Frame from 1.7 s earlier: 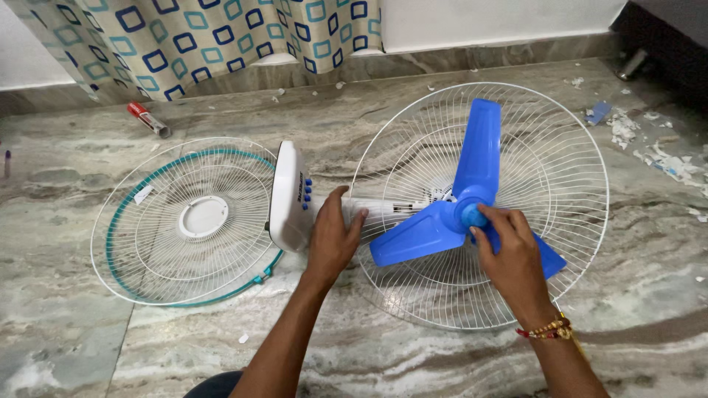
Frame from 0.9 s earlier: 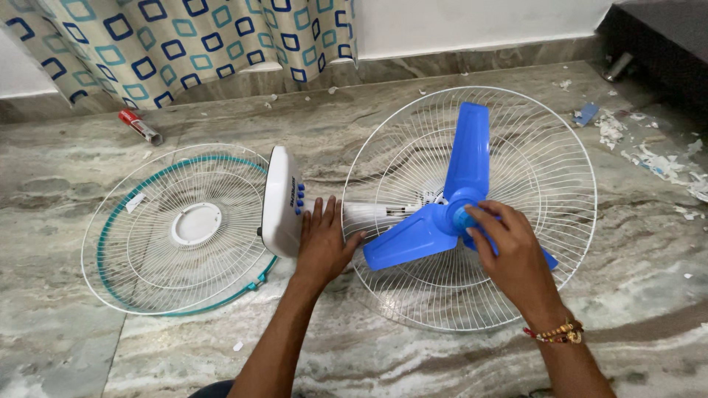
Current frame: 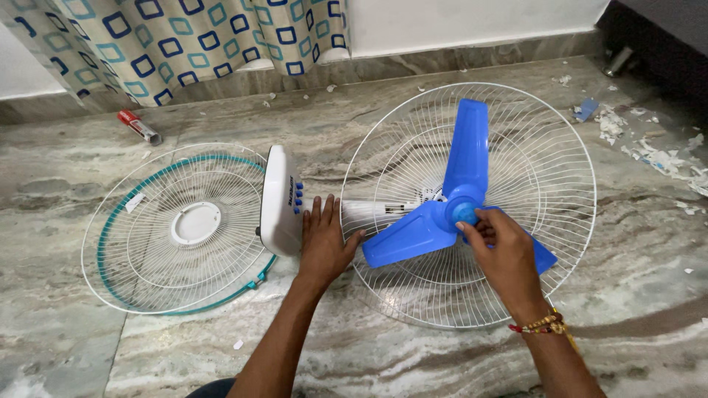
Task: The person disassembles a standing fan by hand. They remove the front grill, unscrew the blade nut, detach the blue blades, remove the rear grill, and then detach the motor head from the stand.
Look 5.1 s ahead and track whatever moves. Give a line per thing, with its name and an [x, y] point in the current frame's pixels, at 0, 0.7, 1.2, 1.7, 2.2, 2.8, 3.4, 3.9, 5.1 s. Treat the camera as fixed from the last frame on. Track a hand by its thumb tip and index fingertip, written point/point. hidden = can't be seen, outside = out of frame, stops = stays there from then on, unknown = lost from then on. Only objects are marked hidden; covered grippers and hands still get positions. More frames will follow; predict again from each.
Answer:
right hand: [460, 224]/[474, 213] [462, 225]/[478, 213] [477, 220]/[494, 202] [463, 226]/[472, 206] [461, 229]/[478, 215] [461, 222]/[474, 208] [478, 222]/[486, 195] [461, 218]/[473, 209] [458, 219]/[473, 215]

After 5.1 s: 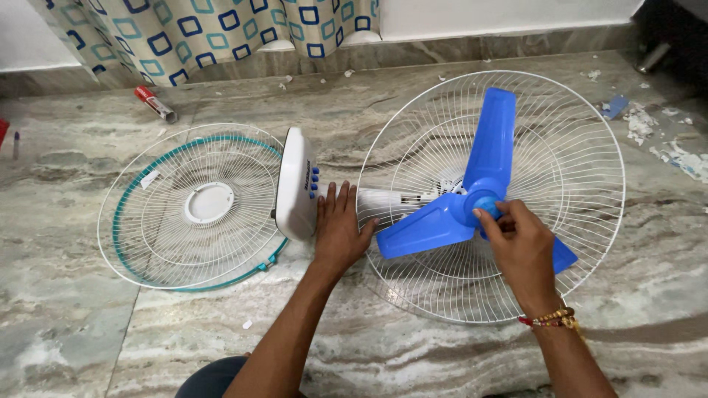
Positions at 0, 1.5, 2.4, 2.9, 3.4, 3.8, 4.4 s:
right hand: [478, 214]/[495, 210] [483, 219]/[501, 195] [484, 221]/[502, 223] [480, 222]/[486, 199] [490, 215]/[507, 207] [490, 223]/[482, 204] [480, 222]/[503, 199]

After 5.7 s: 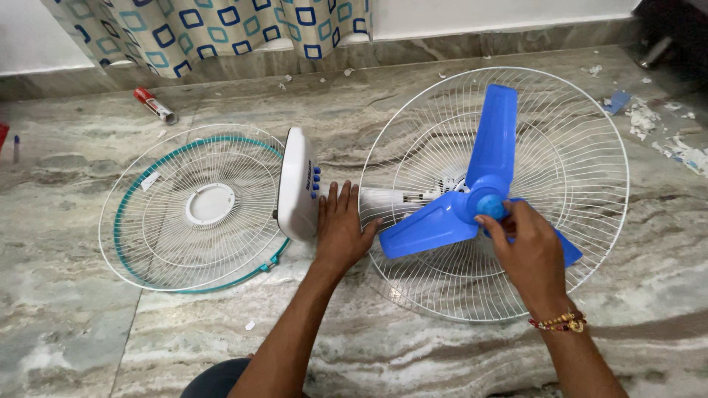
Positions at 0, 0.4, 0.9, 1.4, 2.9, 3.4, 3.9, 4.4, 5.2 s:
right hand: [479, 219]/[503, 213] [487, 226]/[481, 190] [488, 216]/[509, 216] [493, 232]/[475, 201] [485, 228]/[492, 186] [480, 218]/[503, 197] [479, 227]/[487, 192] [482, 220]/[506, 208] [485, 216]/[502, 215]

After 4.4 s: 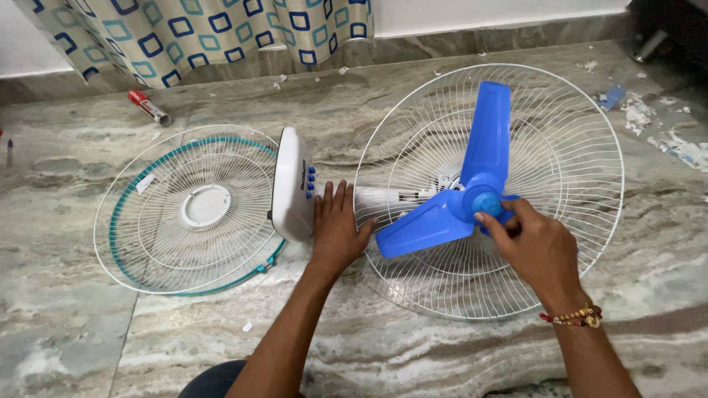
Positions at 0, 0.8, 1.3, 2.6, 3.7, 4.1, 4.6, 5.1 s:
blue blade nut: [487, 206] [492, 208] [498, 201] [476, 267] [442, 271] [442, 270] [410, 238] [289, 213]
left hand: [374, 220]/[347, 185] [375, 220]/[348, 185] [376, 221]/[348, 185] [434, 290]/[418, 243] [448, 287]/[441, 258] [448, 296]/[436, 240] [418, 258]/[396, 209] [301, 227]/[261, 184]
right hand: [479, 219]/[503, 205] [482, 214]/[500, 213] [494, 212]/[507, 190] [494, 269]/[484, 262] [456, 289]/[451, 260] [463, 282]/[454, 263] [513, 258]/[506, 239] [502, 257]/[497, 239]

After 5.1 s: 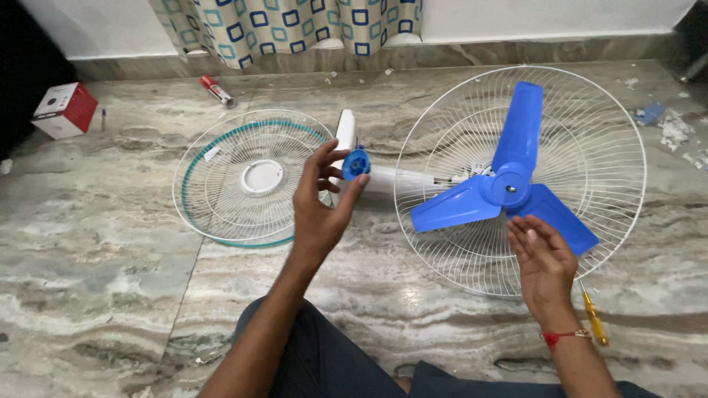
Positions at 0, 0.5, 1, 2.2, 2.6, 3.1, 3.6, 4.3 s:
blue blade nut: [356, 166] [256, 171] [258, 173] [262, 176] stops
left hand: [364, 180]/[336, 141] [264, 177]/[242, 156] [264, 179]/[245, 160] [276, 180]/[248, 153] [295, 150]/[271, 126] [379, 140]/[360, 112] [414, 160]/[396, 132] [435, 191]/[411, 143]
right hand: [533, 234]/[529, 219] [529, 235]/[527, 220] [531, 240]/[524, 225] [538, 244]/[533, 227] [545, 242]/[542, 226] [558, 240]/[554, 224] [583, 223]/[578, 205] [540, 222]/[578, 189]

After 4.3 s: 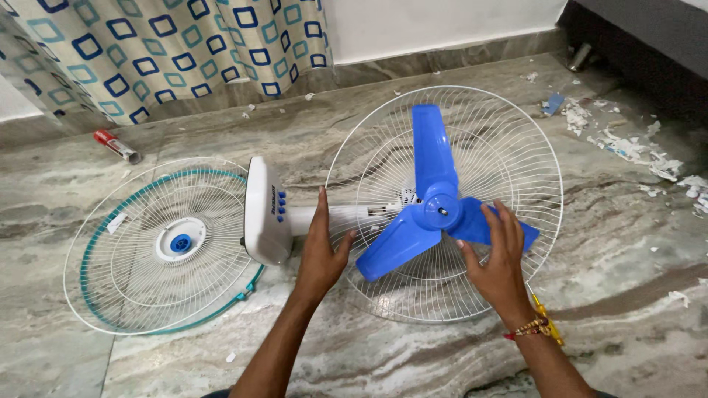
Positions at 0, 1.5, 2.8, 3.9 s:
blue three-blade fan propeller: [441, 210] [444, 215] [445, 223] [520, 172]
left hand: [355, 232]/[320, 188] [373, 274]/[370, 227] [364, 280]/[365, 238] [293, 223]/[243, 193]
right hand: [461, 242]/[486, 206] [497, 265]/[514, 229] [491, 280]/[511, 247] [524, 253]/[571, 226]

